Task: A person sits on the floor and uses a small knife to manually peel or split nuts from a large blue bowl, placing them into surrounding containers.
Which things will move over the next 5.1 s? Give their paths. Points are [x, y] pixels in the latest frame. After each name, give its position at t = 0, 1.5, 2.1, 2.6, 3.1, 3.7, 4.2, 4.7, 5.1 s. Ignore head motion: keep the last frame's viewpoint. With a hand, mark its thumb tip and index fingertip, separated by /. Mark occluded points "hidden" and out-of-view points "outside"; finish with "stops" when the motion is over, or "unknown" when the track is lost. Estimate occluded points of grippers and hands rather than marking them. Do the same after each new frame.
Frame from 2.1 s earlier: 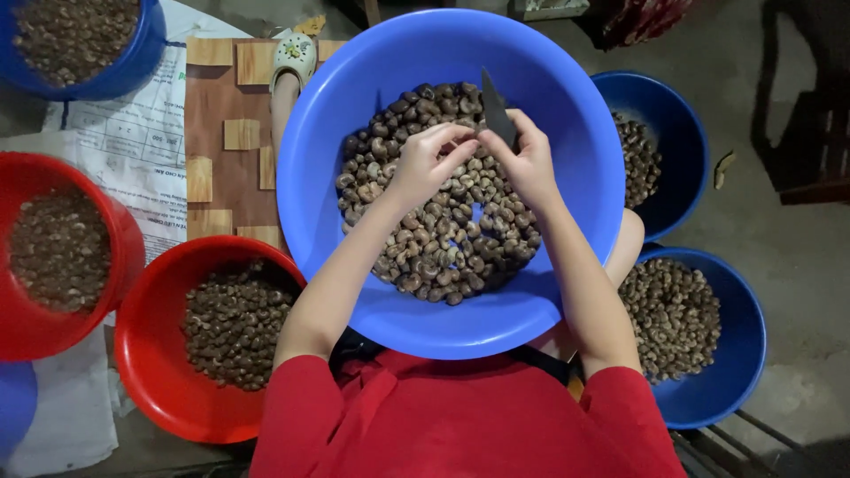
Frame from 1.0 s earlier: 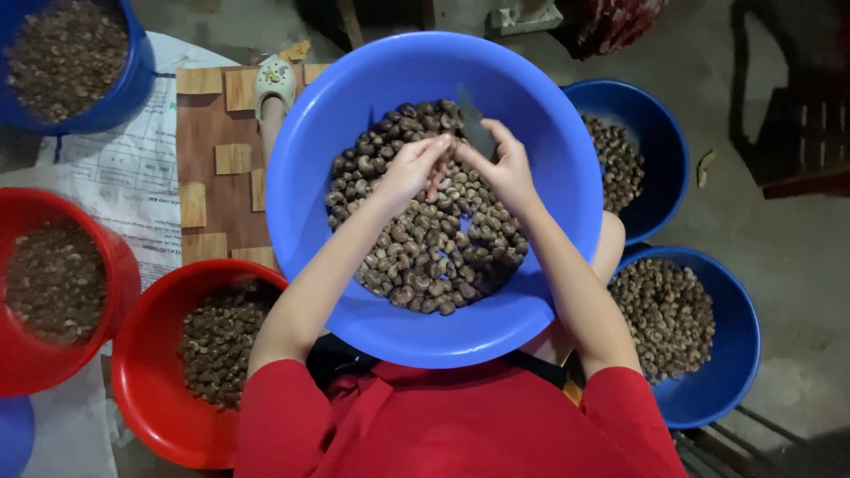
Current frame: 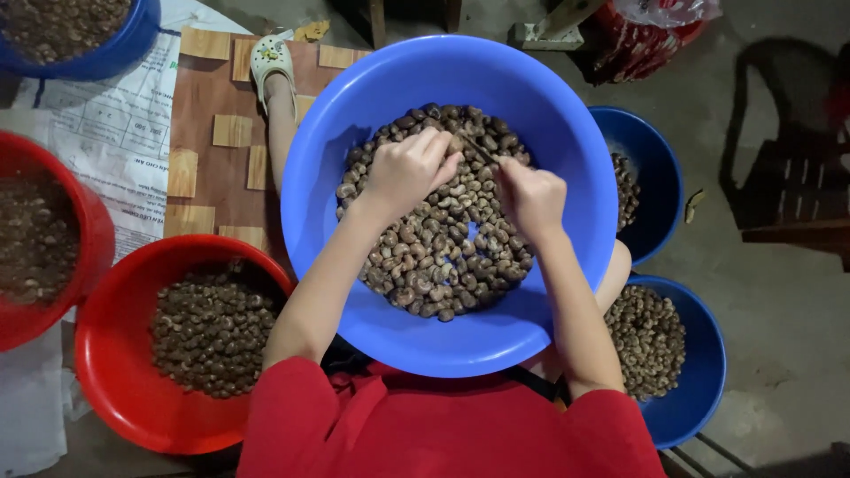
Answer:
small dark-bladed knife: [481, 150] [507, 140] [493, 169] [500, 149] [509, 145] [699, 144] [600, 75] [578, 85] [606, 75]
brown cashew nut: [454, 142] [479, 150] [472, 154] [461, 147] [484, 172] hidden hidden hidden hidden
left hand: [454, 147]/[442, 137] [480, 170]/[483, 159] [463, 165]/[465, 154] [453, 158]/[457, 150] [484, 186]/[483, 170] [457, 213]/[450, 190] [442, 220]/[447, 203] [438, 229]/[436, 213] [446, 215]/[442, 205]
right hand: [499, 166]/[500, 168] [502, 165]/[494, 164] [506, 177]/[503, 178] [506, 163]/[506, 167] [493, 168]/[498, 156] [664, 137]/[667, 136] [587, 89]/[594, 86] [568, 90]/[576, 89] [587, 83]/[600, 86]

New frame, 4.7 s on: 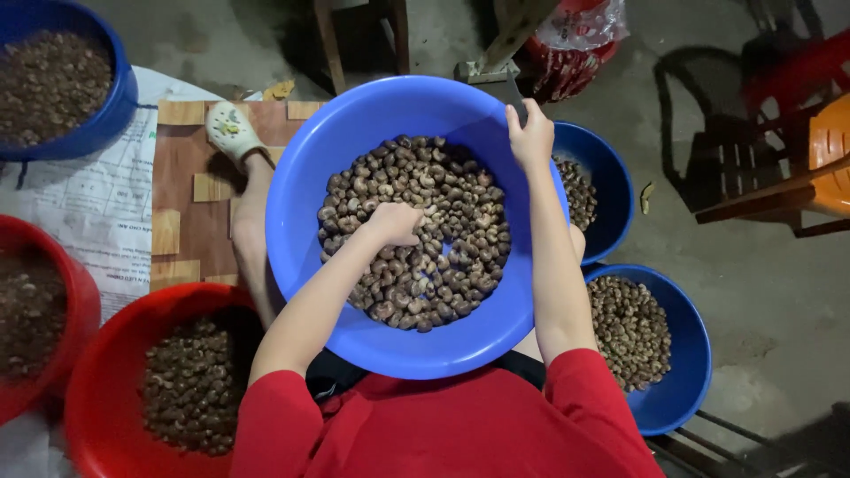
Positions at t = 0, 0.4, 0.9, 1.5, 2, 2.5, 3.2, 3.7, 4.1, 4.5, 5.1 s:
small dark-bladed knife: [517, 101] [537, 89] hidden hidden [465, 139] [447, 161] [447, 158] [454, 156] [450, 174] [459, 164] [456, 142]
brown cashew nut: hidden hidden hidden hidden [422, 152] [413, 154] [440, 173] [435, 172] [429, 161] [432, 170] [437, 152]
left hand: [414, 240]/[412, 227] [419, 224]/[415, 217] [414, 237]/[411, 222] [414, 239]/[413, 223] [417, 160]/[418, 151] [412, 160]/[407, 148] [433, 183]/[438, 169] [431, 174]/[440, 181] [426, 169]/[433, 175] [430, 175]/[430, 168] [437, 164]/[437, 150]
right hand: [509, 105]/[516, 105] [523, 96]/[534, 98] outside outside [467, 139]/[474, 157] [455, 182]/[458, 180] [449, 168]/[445, 177] [449, 173]/[449, 176] [455, 183]/[457, 183] [460, 174]/[463, 180] [454, 159]/[448, 158]

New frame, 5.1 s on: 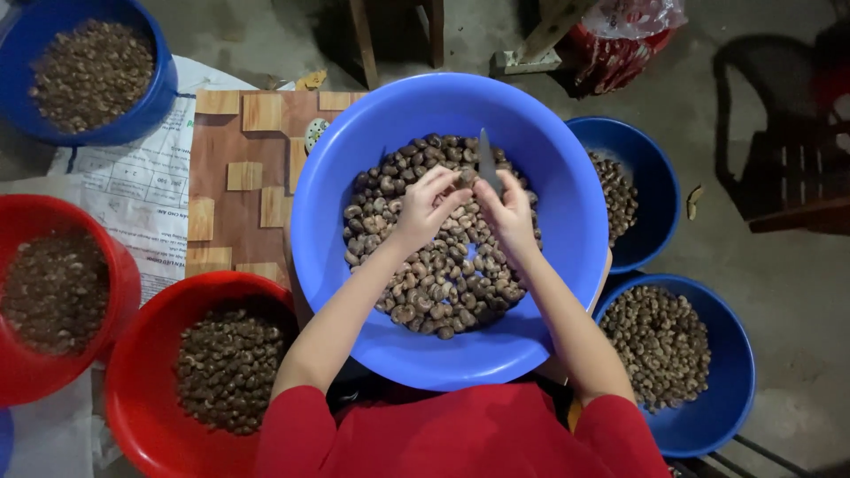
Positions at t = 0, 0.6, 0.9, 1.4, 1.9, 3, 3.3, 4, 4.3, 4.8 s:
small dark-bladed knife: [487, 166] [487, 190] [472, 193] [519, 169] [593, 164] [498, 185] [496, 179] [487, 181] [488, 180] [478, 197]
brown cashew nut: [466, 177] [458, 183] [460, 181] [491, 184] hidden hidden hidden hidden hidden hidden
brown cashew nut: hidden hidden hidden hidden hidden [463, 178] [463, 183] [472, 200] [473, 201] [457, 184]
left hand: [466, 190]/[466, 174] [453, 197]/[450, 186] [452, 193]/[451, 184] [480, 194]/[478, 182] [479, 186]/[462, 177] [461, 187]/[467, 179] [455, 190]/[464, 186] [469, 215]/[469, 196] [468, 213]/[466, 197] [452, 193]/[448, 180]
right hand: [484, 184]/[478, 183] [492, 192]/[496, 198] [488, 198]/[491, 206] [504, 180]/[511, 178] [570, 161]/[600, 159] [499, 196]/[501, 196] [501, 196]/[503, 204] [476, 199]/[480, 203] [478, 199]/[481, 208] [495, 201]/[501, 212]

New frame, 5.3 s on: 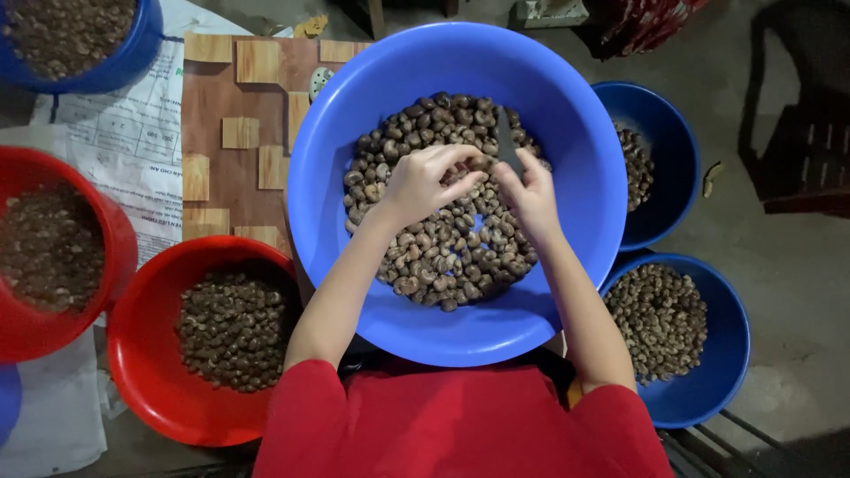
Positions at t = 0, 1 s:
right hand: [498, 167]/[496, 168] [500, 157]/[502, 149]

